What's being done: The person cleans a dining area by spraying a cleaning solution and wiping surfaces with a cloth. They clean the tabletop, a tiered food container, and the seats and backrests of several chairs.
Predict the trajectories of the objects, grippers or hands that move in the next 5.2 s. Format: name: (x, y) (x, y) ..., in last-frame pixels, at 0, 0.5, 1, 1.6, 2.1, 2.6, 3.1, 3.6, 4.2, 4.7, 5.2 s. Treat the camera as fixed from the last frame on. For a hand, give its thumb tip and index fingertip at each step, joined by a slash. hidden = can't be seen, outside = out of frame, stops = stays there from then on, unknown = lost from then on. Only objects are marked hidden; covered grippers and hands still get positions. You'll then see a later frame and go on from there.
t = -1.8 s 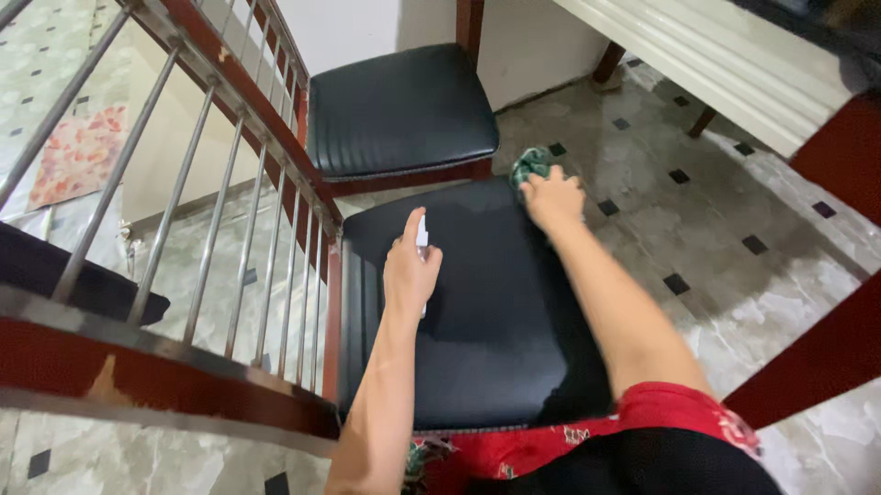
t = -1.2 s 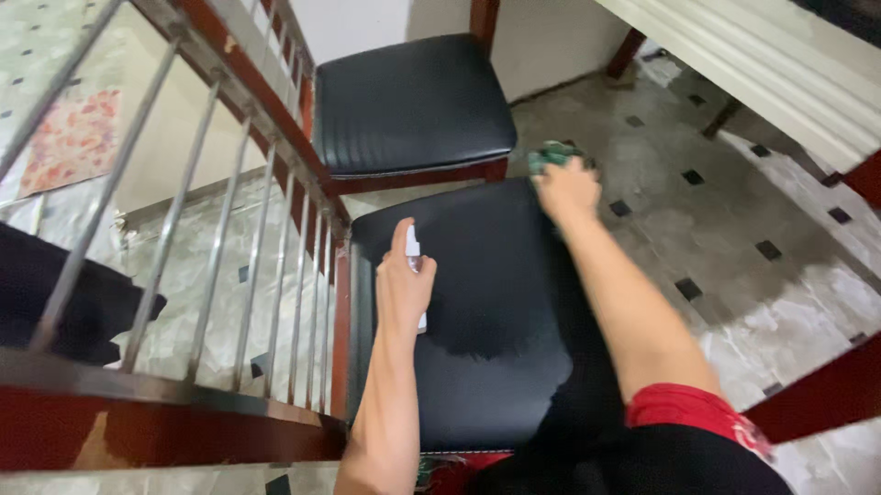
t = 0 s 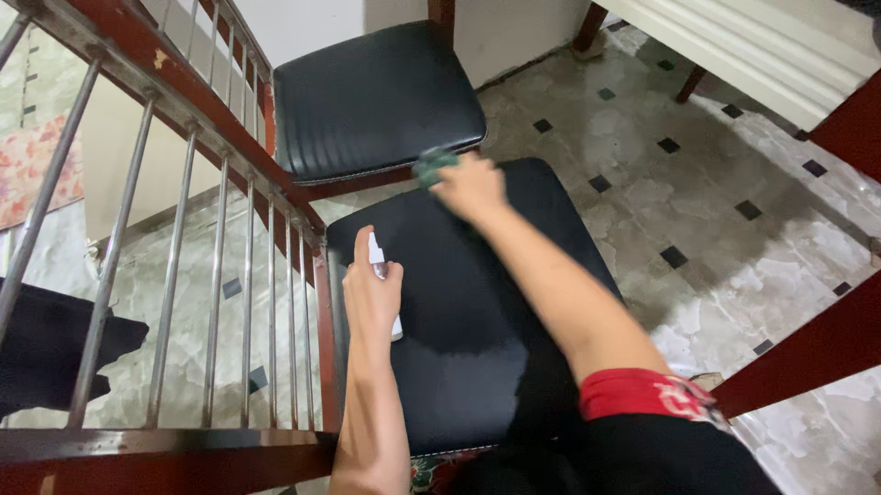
small white spray bottle: (383, 275) (384, 277) (386, 279) (368, 351) (347, 409) (342, 415) (356, 428) (356, 430) (335, 445) (328, 454) (330, 460)
green checked cloth: (440, 168) (408, 183) (494, 179) (388, 267) (335, 300) (323, 243) (366, 227) (368, 230) (361, 282) (336, 375) (360, 377)
left hand: (390, 264)/(367, 225) (390, 264)/(367, 226) (391, 269)/(371, 230) (382, 340)/(360, 297) (359, 393)/(332, 362) (355, 405)/(330, 374) (367, 415)/(344, 384) (368, 420)/(344, 386) (350, 438)/(322, 407) (344, 443)/(316, 414) (344, 445)/(314, 416)
right hand: (437, 194)/(444, 179) (404, 210)/(412, 197) (483, 220)/(486, 202) (413, 303)/(406, 284) (365, 336)/(352, 317) (330, 280)/(334, 263) (301, 258)/(306, 240) (305, 279)/(309, 260) (306, 333)/(306, 311) (344, 417)/(334, 395) (382, 415)/(371, 394)

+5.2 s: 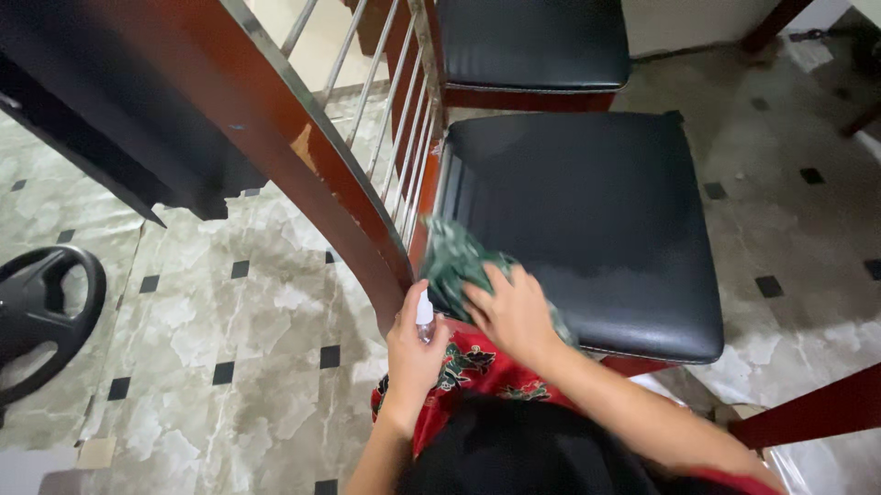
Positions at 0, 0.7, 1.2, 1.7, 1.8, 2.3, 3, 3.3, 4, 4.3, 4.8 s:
small white spray bottle: (425, 322) (443, 332) (552, 337) (490, 332) (482, 332) (483, 324) (586, 294) (584, 283) (588, 278) (603, 279) (694, 271)
green checked cloth: (465, 268) (549, 292) (700, 288) (611, 283) (666, 278) (509, 268) (695, 303) (660, 232) (680, 306) (683, 264) (711, 302)
left hand: (439, 315)/(423, 282) (459, 324)/(447, 290) (555, 343)/(566, 306) (501, 334)/(500, 293) (497, 333)/(494, 292) (503, 324)/(495, 284) (602, 298)/(605, 256) (602, 282)/(601, 238) (605, 279)/(608, 235) (617, 281)/(624, 238) (710, 279)/(733, 233)
right hand: (474, 306)/(471, 285) (561, 339)/(570, 322) (681, 309)/(701, 296) (607, 322)/(618, 306) (640, 305)/(657, 293) (518, 317)/(514, 291) (674, 346)/(687, 325) (644, 260)/(653, 239) (665, 357)/(674, 331) (671, 296)/(680, 273) (705, 319)/(721, 294)

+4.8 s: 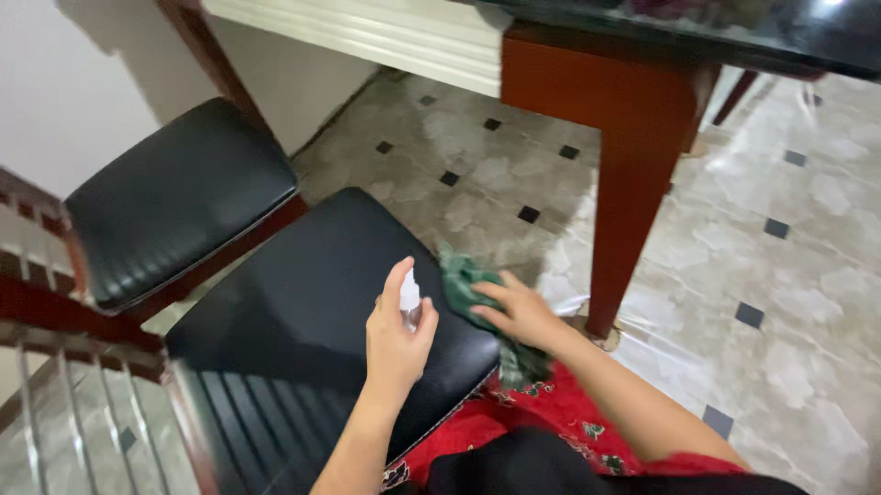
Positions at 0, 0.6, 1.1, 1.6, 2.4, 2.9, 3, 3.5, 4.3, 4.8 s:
small white spray bottle: (410, 307) (538, 236) (522, 235) (462, 212) (474, 210) (370, 181) (368, 183) (370, 185) (376, 182) (482, 191)
green checked cloth: (472, 293) (629, 244) (664, 95) (641, 88) (717, 105) (455, 19) (414, 0) (539, 45) (408, 9) (724, 152)
left hand: (428, 301)/(409, 261) (555, 227)/(544, 187) (534, 231)/(524, 192) (472, 200)/(443, 170) (485, 198)/(457, 165) (378, 165)/(345, 135) (375, 168)/(342, 139) (376, 173)/(347, 143) (387, 177)/(362, 143) (493, 189)/(486, 148)
right hand: (477, 309)/(474, 281) (619, 258)/(613, 253) (658, 159)/(655, 137) (605, 104)/(613, 59) (688, 136)/(684, 117) (432, 39)/(414, 15) (394, 20)/outside (513, 63)/(498, 43) (384, 20)/outside (674, 179)/(716, 157)

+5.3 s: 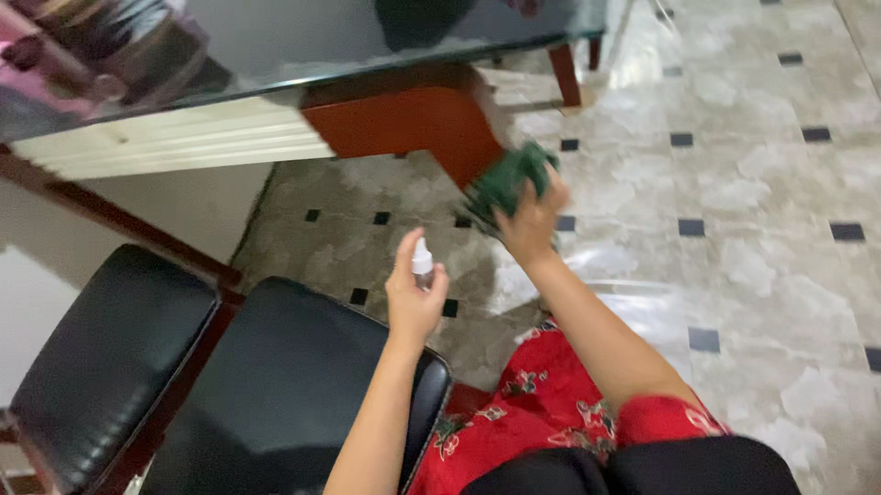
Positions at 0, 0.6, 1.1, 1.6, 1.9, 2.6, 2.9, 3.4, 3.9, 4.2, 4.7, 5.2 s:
small white spray bottle: (424, 269) (443, 278) (441, 276) (439, 285) (436, 281) (388, 339) outside outside outside outside outside outside
green checked cloth: (507, 187) (549, 285) (487, 189) (548, 281) (481, 148) (509, 210) (485, 177) outside outside outside outside outside
left hand: (439, 263)/(419, 228) (458, 278)/(441, 243) (459, 274)/(440, 240) (455, 279)/(437, 249) (453, 275)/(434, 242) (400, 326)/(370, 295) outside/(258, 483) outside outside outside outside outside
right hand: (497, 210)/(525, 178) (542, 287)/(562, 258) (497, 209)/(513, 166) (546, 264)/(556, 264) (489, 175)/(502, 141) (507, 223)/(513, 198) (482, 227)/(472, 191) outside outside outside outside outside

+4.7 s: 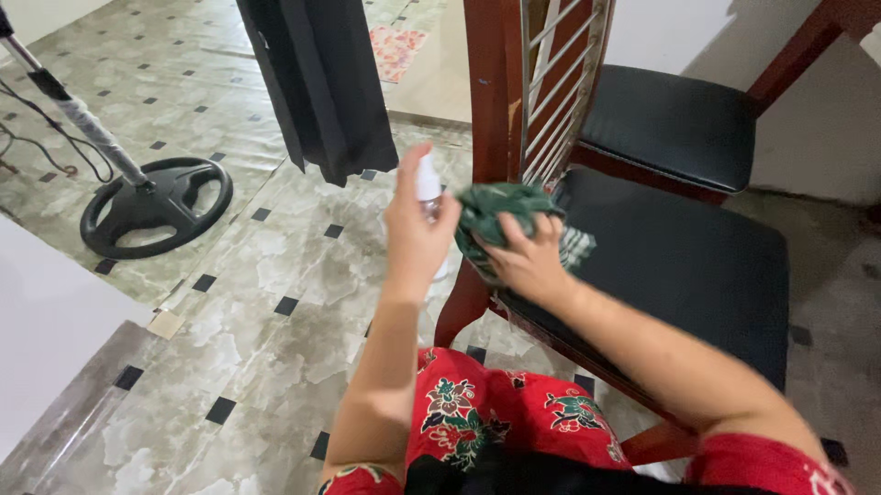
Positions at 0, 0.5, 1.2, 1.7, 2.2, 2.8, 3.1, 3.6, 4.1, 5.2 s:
small white spray bottle: (431, 203) (398, 253) (439, 236) (503, 202) (543, 242) (527, 263) (529, 263) (523, 279) (527, 279) (544, 270)
green checked cloth: (509, 226) (502, 240) (475, 82) outside outside (569, 97) (563, 150) (535, 234) (572, 307) (675, 302)
left hand: (448, 197)/(428, 150) (414, 239)/(386, 202) (457, 219)/(432, 179) (522, 200)/(501, 155) (556, 244)/(551, 203) (543, 258)/(534, 221) (542, 263)/(535, 228) (538, 278)/(535, 248) (545, 279)/(535, 249) (556, 269)/(550, 238)
right hand: (493, 243)/(480, 225) (485, 267)/(478, 252) (486, 113)/(466, 62) outside outside (586, 75)/(602, 62) (568, 147)/(575, 132) (530, 214)/(532, 206) (577, 316)/(575, 288) (669, 309)/(683, 276)

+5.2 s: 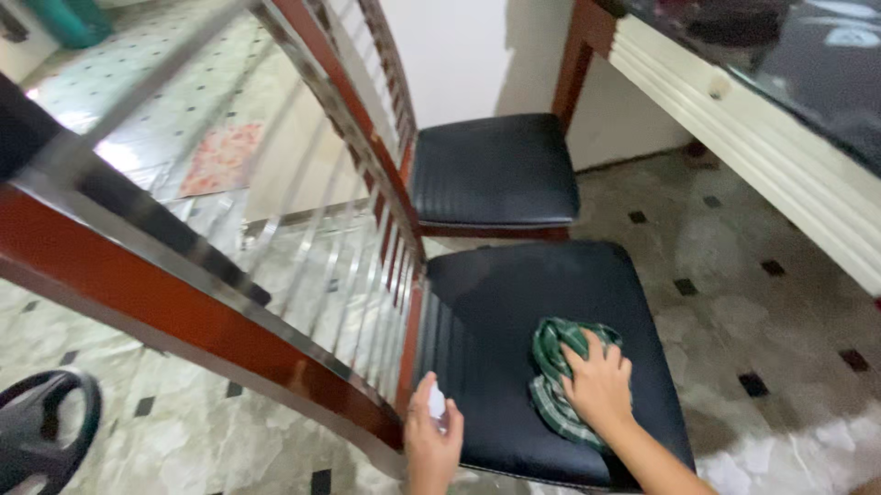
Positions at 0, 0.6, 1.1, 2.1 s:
small white spray bottle: (438, 410) outside outside (213, 85)
green checked cloth: (564, 368) (478, 463) (260, 150) (356, 64)
left hand: (449, 401)/(430, 375) (327, 460)/(217, 434) (28, 299)/outside (238, 81)/(236, 39)
right hand: (563, 378)/(560, 342) (484, 434)/(476, 403) (250, 131)/(274, 75) (347, 49)/(366, 28)

